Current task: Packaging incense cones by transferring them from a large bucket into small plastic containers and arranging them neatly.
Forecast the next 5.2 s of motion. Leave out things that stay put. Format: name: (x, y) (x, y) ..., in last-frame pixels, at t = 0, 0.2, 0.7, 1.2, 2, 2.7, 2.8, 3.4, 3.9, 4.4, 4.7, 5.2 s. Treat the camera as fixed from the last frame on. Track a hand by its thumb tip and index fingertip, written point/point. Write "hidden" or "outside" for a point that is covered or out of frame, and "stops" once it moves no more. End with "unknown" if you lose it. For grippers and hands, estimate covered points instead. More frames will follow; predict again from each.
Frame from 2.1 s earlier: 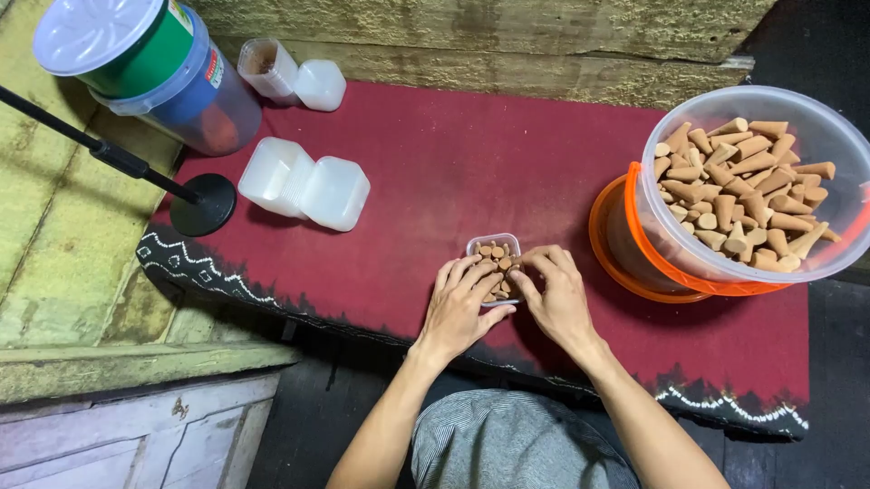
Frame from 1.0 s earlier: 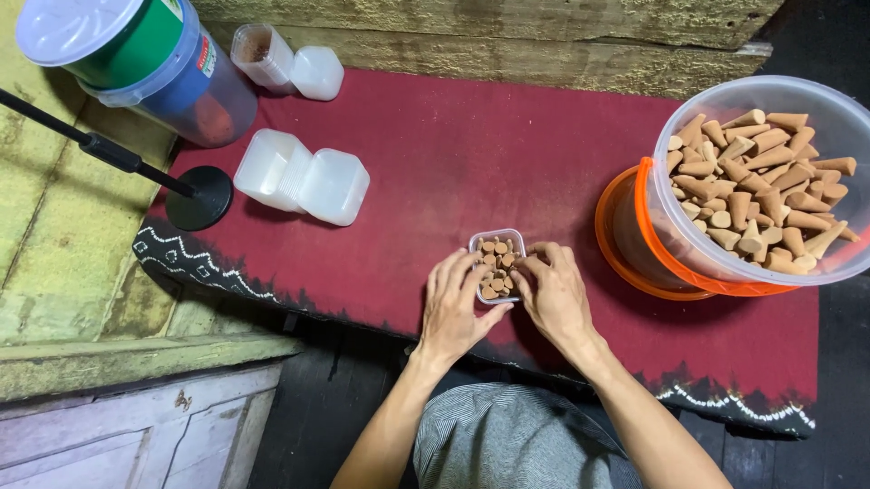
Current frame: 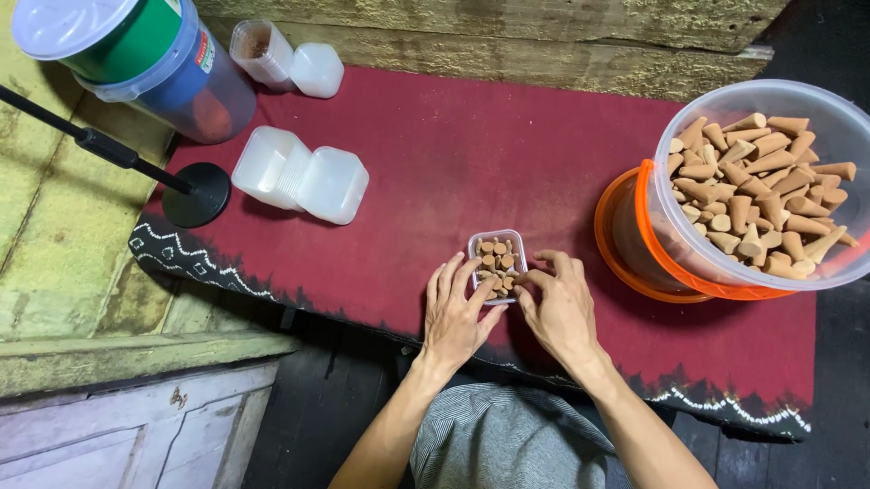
left hand: (505, 303)/(494, 279) (501, 305)/(490, 274) (514, 313)/(493, 277) (498, 290)/(490, 275) (500, 278)/(490, 267) (489, 263)/(499, 251) (490, 263)/(500, 248) (489, 269)/(485, 247) (478, 266)/(476, 251) (477, 260)/(477, 255) (482, 262)/(481, 253) (482, 270)/(486, 251)
right hand: (518, 292)/(519, 287) (515, 291)/(513, 280) (514, 289)/(515, 282) (511, 286)/(517, 282) (510, 269)/(510, 262) (508, 267)/(512, 257) (505, 267)/(510, 254) (510, 272)/(515, 257) (501, 261)/(502, 250) (496, 263)/(493, 255) (496, 267)/(495, 256) (512, 266)/(512, 258)

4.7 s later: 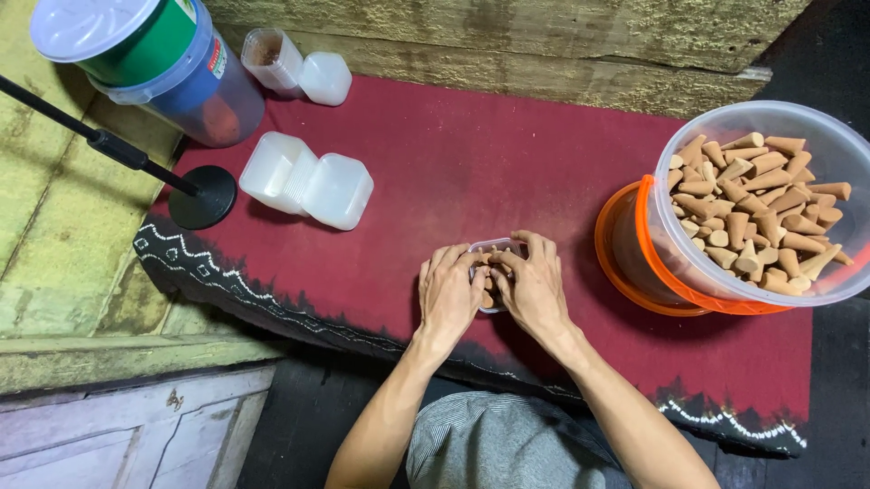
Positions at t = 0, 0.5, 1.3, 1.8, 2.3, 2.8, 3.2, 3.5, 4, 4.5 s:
right hand: (497, 276)/(495, 265) (512, 275)/(513, 267) (500, 275)/(501, 271) (513, 266)/(510, 257) (511, 263)/(507, 252) (509, 255)/(510, 255) (509, 262)/(507, 253) (506, 267)/(502, 255) stops

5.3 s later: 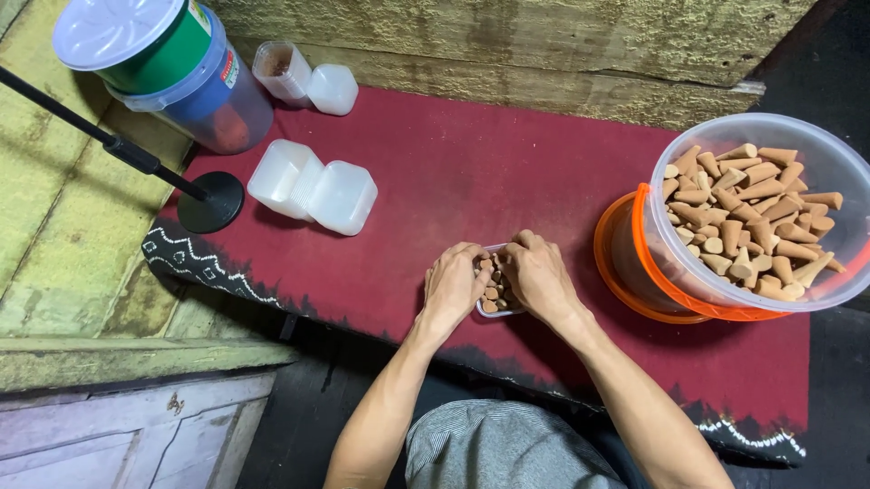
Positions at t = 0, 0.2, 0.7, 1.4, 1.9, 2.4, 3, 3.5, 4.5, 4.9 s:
left hand: (486, 271)/(488, 260) (485, 267)/(486, 257) (484, 264)/(483, 247) (487, 265)/(493, 261) (495, 277)/(496, 268) (490, 271)/(491, 267) (492, 271)/(492, 263) (492, 272)/(492, 262) (491, 291)/(479, 274) (489, 290)/(479, 260)
right hand: (507, 268)/(505, 260) (508, 267)/(507, 257) (507, 263)/(505, 257) (507, 265)/(505, 261) (514, 264)/(511, 261) (508, 264)/(505, 260) (508, 264)/(499, 258) (522, 275)/(514, 268) (509, 283)/(511, 281) (509, 272)/(513, 264)

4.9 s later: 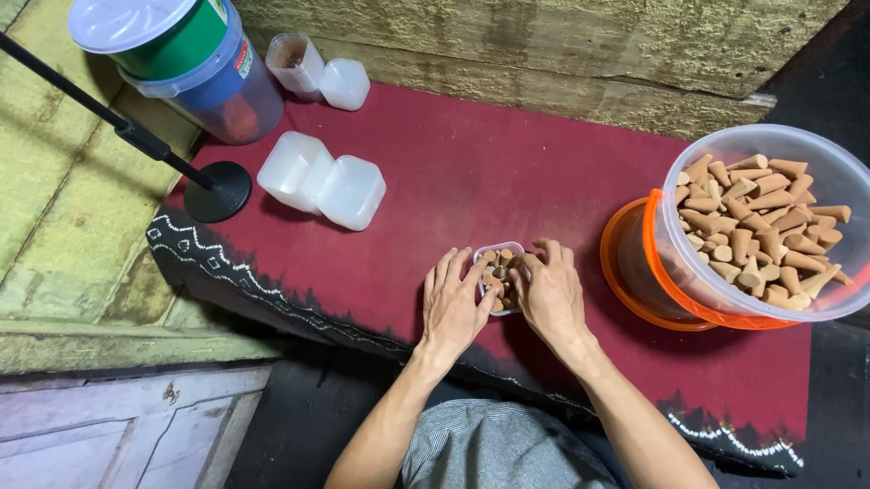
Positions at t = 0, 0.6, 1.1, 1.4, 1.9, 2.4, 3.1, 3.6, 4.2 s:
right hand: (515, 273)/(520, 266) (510, 276)/(512, 252) (523, 283)/(520, 277) (522, 281)/(518, 277) (523, 282)/(521, 278) (521, 280)/(517, 262) (511, 280)/(515, 275) (515, 281)/(514, 275) (509, 270)/(506, 278)

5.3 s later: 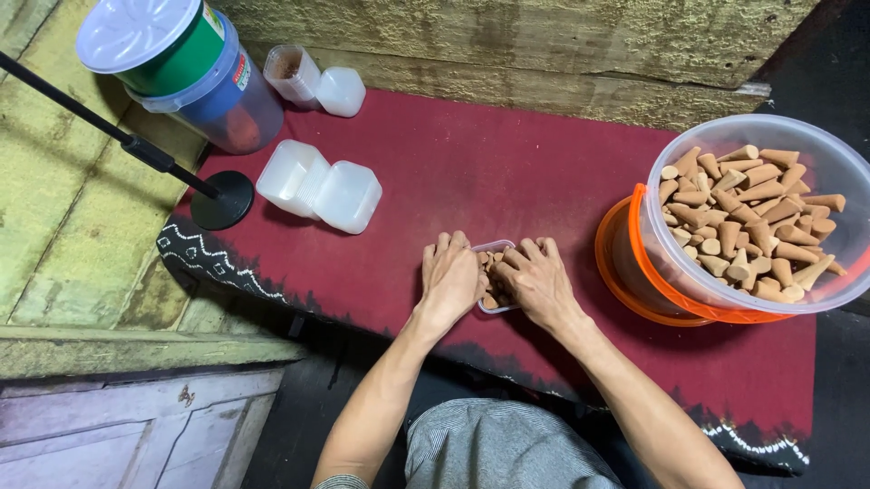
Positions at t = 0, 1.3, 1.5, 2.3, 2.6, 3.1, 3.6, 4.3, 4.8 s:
left hand: (477, 284)/(472, 276) (485, 274)/(476, 272) (485, 276)/(475, 279) (487, 301)/(480, 268) (487, 274)/(484, 267) (484, 298)/(482, 273) (471, 272)/(478, 261) (480, 277)/(483, 263) (485, 277)/(487, 272)
right hand: (498, 276)/(505, 271) (502, 271)/(504, 274) (501, 275)/(507, 278) (506, 282)/(504, 279) (505, 280)/(504, 277) (499, 278)/(504, 281) (493, 276)/(501, 282) (494, 274)/(493, 275) (515, 276)/(512, 270)

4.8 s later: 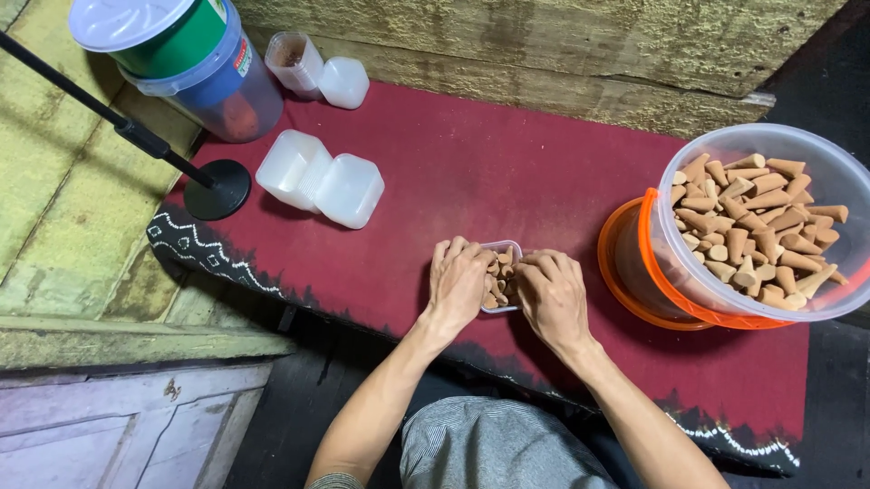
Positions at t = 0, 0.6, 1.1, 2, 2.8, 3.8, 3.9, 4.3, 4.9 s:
left hand: (487, 277)/(490, 272) (490, 279)/(491, 271) (491, 277)/(490, 269) (497, 278)/(507, 270) (502, 278)/(514, 272) (505, 280)/(512, 267) (504, 275)/(513, 266) (499, 277)/(509, 266) (497, 291)/(490, 285)

